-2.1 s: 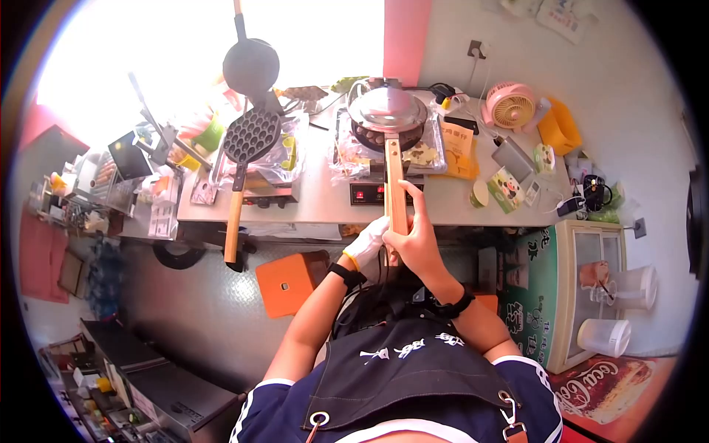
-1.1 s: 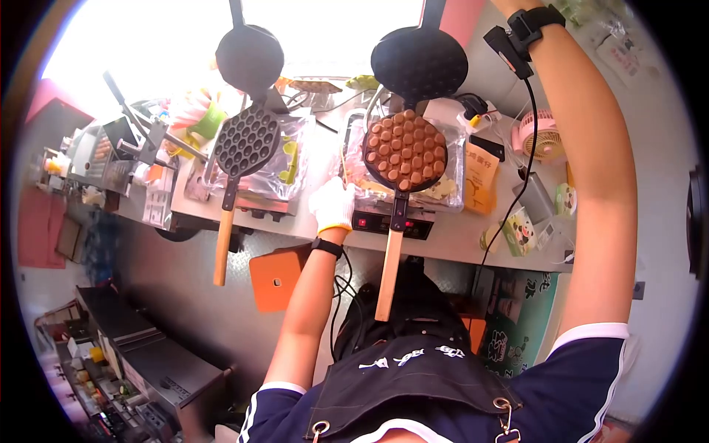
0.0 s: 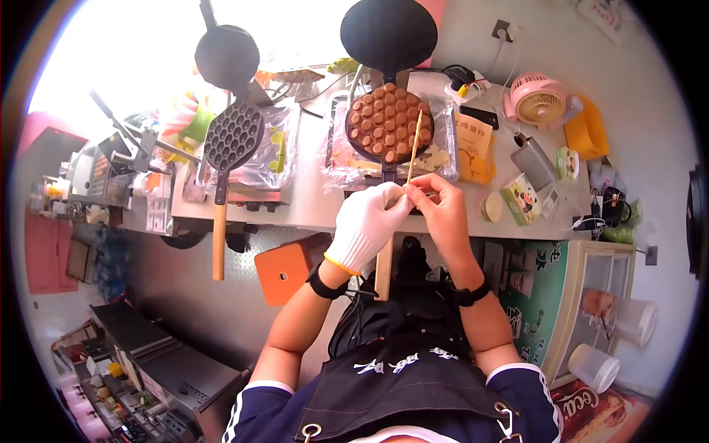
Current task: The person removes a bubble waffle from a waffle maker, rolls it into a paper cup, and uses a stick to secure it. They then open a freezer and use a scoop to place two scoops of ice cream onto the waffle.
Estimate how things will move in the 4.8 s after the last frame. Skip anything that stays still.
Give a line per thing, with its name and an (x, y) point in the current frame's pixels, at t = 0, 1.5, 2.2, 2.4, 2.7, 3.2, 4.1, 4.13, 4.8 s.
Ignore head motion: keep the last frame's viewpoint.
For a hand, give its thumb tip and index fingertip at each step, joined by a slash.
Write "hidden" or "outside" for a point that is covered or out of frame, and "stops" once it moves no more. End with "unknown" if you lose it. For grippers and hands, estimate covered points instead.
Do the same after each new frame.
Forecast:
bubble waffle: (389, 123) (389, 123) (395, 125) (397, 126) (392, 126) (337, 149) (345, 153) (343, 152) (324, 148)
wooden skewer: (414, 150) (435, 119) (430, 113) (428, 112) (420, 115) (346, 173) (365, 207) (367, 208) (356, 155)
left hand: (410, 194)/(401, 196) (423, 126)/(414, 93) (422, 124)/(405, 87) (418, 111)/(386, 75) (409, 101)/(357, 78) (329, 135)/(343, 118) (310, 140)/(335, 114) (306, 139)/(334, 114) (305, 127)/(330, 111)
right hand: (409, 184)/(408, 180) (445, 122)/(449, 128) (437, 111)/(437, 118) (435, 110)/(435, 118) (429, 113)/(430, 123) (353, 189)/(360, 180) (399, 232)/(410, 234) (408, 227)/(416, 231) (373, 185)/(377, 188)

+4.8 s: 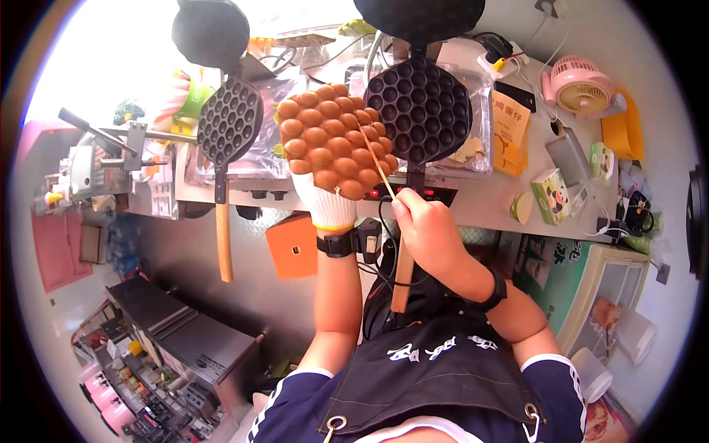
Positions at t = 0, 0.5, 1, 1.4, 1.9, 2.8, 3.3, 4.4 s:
bubble waffle: (336, 140) (314, 152) (304, 164) (315, 177) (352, 170) (385, 205) (353, 252) (325, 286)
wooden skewer: (376, 162) (358, 178) (354, 195) (436, 205) (541, 230) (521, 251) (510, 230) (571, 268)
green and white paper cup: (521, 208) (521, 208) (521, 208) (521, 208) (521, 208) (463, 271) (453, 279) (466, 316)
left hand: (308, 129)/(340, 104) (311, 165)/(338, 142) (308, 170)/(325, 146) (299, 178)/(317, 150) (332, 193)/(349, 170) (361, 185)/(385, 151) (366, 300)/(396, 204) (354, 318)/(362, 246)
right hand: (395, 203)/(401, 204) (386, 228)/(394, 228) (391, 238)/(397, 241) (469, 255)/(468, 261) (499, 223)/(532, 223) (449, 307)/(491, 251) (434, 310)/(488, 265) (444, 353)/(493, 302)

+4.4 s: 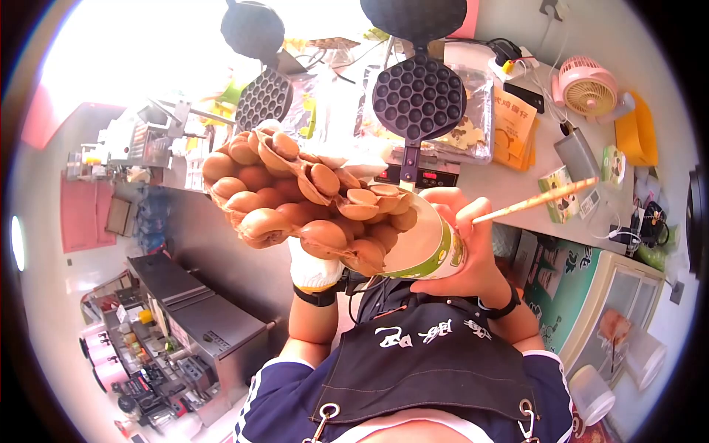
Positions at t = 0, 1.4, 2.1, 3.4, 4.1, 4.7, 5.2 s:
bubble waffle: (308, 199) (326, 200) (307, 230) (407, 203) (406, 207) (403, 206) (398, 213)
wooden skewer: (534, 200) (564, 211) (566, 208) (527, 143) (513, 144) (508, 146) (506, 154)
green and white paper cup: (427, 241) (438, 226) (435, 234) (460, 196) (467, 186) (463, 185) (468, 191)
left hand: (322, 218)/(341, 172) (340, 189)/(330, 159) (346, 233)/(313, 199) (365, 215)/(386, 196) (408, 229)/(430, 169) (401, 228)/(421, 163) (360, 314)/(403, 199)
right hand: (408, 285)/(449, 225) (430, 264)/(478, 211) (429, 273)/(480, 220) (476, 218)/(471, 171) stops

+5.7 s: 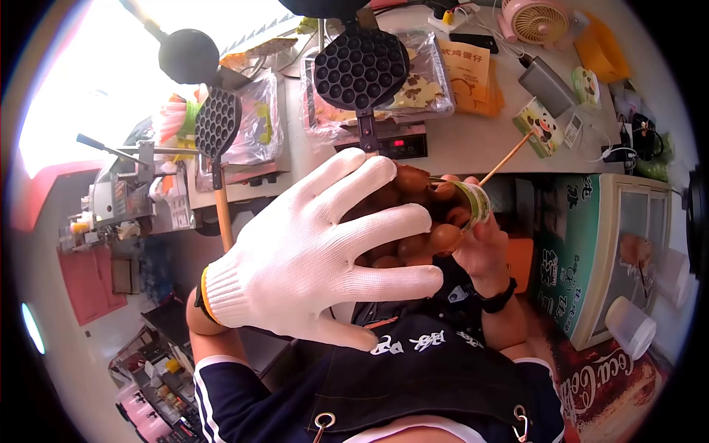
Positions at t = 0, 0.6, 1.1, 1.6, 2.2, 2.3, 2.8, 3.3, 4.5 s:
bubble waffle: (401, 216) (570, 263) hidden hidden hidden hidden hidden hidden hidden
wooden skewer: (506, 157) (639, 250) hidden hidden hidden hidden hidden hidden hidden
green and white paper cup: (471, 205) (622, 297) hidden hidden hidden hidden hidden hidden hidden
left hand: (355, 334)/(438, 278) outside/(612, 406) (575, 414)/(608, 316) (523, 366)/(534, 278) (549, 396)/(565, 329) (545, 392)/(561, 328) (535, 390)/(548, 328) (520, 381)/(527, 310) (501, 360)/(515, 284)
right hand: (484, 218)/(465, 176) (620, 278)/(607, 248) unknown

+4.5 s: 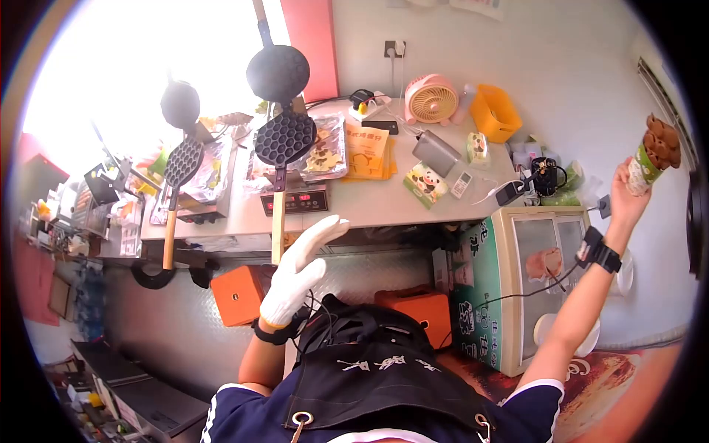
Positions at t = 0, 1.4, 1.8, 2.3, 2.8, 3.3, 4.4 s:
bubble waffle: (661, 143) (370, 196) (381, 207) (378, 203) (379, 188) stops
wooden skewer: hidden (412, 189) (415, 201) (414, 198) (445, 192) (264, 205) (453, 163)
green and white paper cup: (642, 172) (379, 200) (386, 206) (384, 204) (377, 200) (377, 200) hidden
left hand: (328, 261)/(336, 215) (327, 176)/(344, 172) (350, 184)/(357, 181) (349, 184)/(355, 182) (244, 191)/(265, 175) (180, 288)/(204, 258) (367, 203)/(400, 198)
right hand: (644, 174)/(635, 155) (363, 205)/(381, 197) (375, 211)/(385, 205) (375, 213)/(392, 202) (394, 201)/(407, 199) (244, 263)/(261, 253) (408, 182)/(416, 195)

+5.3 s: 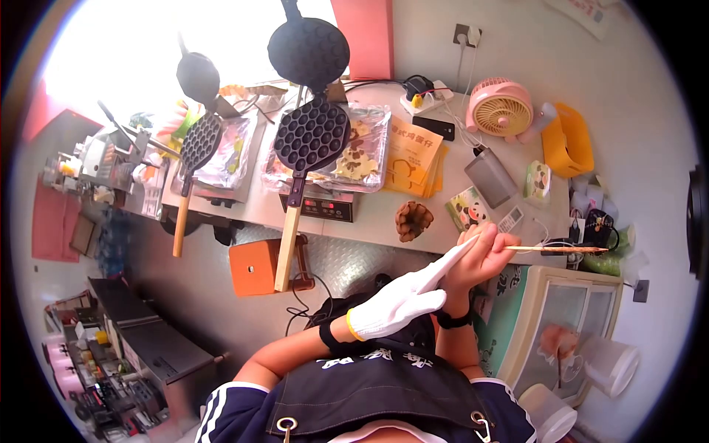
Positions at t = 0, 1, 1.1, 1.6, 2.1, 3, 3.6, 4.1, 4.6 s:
bubble waffle: (413, 220) (413, 220) (413, 220) (399, 229) (238, 283) (131, 321) (103, 312) (92, 303) (75, 271)
wooden skewer: (556, 249) (590, 90) (557, 66) (408, 83) (431, 126) (278, 162) hidden hidden hidden
green and white paper cup: hidden hidden hidden (391, 238) (264, 260) (149, 316) (114, 308) (101, 299) (85, 264)
white knit glove: (404, 299) (495, 159) (487, 152) (420, 162) (382, 148) hidden hidden hidden hidden
left hand: (442, 289)/(451, 251) (406, 250)/(391, 211) (412, 245)/(396, 204) (408, 241)/(397, 209) (267, 282)/(254, 250) (153, 325)/(141, 309) (116, 311)/(109, 303) (102, 301)/(97, 294) (84, 266)/(80, 264)
right hand: (489, 223)/(490, 242) (543, 99)/(548, 114) (517, 92)/(524, 105) (413, 113)/(420, 113) (419, 140)/(416, 155) (275, 175)/(285, 175) (228, 265)/(234, 269) (160, 264)/(162, 267) (139, 229)/(140, 230)

